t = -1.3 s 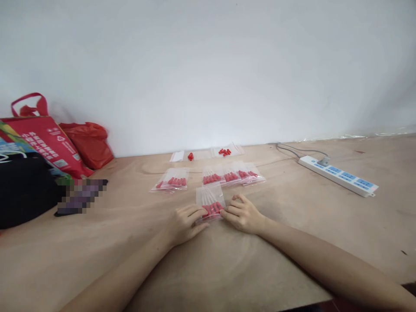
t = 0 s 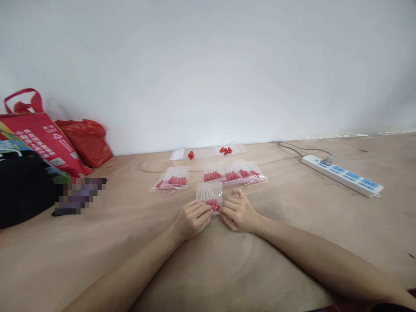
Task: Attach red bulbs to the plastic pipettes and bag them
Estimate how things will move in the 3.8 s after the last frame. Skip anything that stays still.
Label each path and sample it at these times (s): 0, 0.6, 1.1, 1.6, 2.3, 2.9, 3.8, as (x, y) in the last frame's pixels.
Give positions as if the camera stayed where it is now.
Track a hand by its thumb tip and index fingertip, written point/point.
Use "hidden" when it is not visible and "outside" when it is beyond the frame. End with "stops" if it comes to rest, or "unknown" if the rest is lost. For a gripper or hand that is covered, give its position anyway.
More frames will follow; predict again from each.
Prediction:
clear zip bag of red-bulb pipettes: (209, 198) (210, 198) (212, 200) (212, 199) (192, 183) (193, 175) (193, 175)
clear zip bag of red-bulb pipettes: (178, 178) (178, 178) (178, 178) (178, 178) (178, 178) (172, 177) (196, 210)
left hand: (211, 213)/(214, 215) (213, 216)/(216, 218) (200, 216)/(203, 216) (197, 214)/(197, 217) (190, 188)/(187, 182) (178, 176)/(171, 173) (192, 207)/(188, 198)
right hand: (221, 213)/(223, 216) (219, 213)/(220, 217) (225, 212)/(219, 214) (226, 209)/(231, 213) (223, 214)/(218, 213) (223, 213)/(220, 214) (221, 214)/(219, 207)

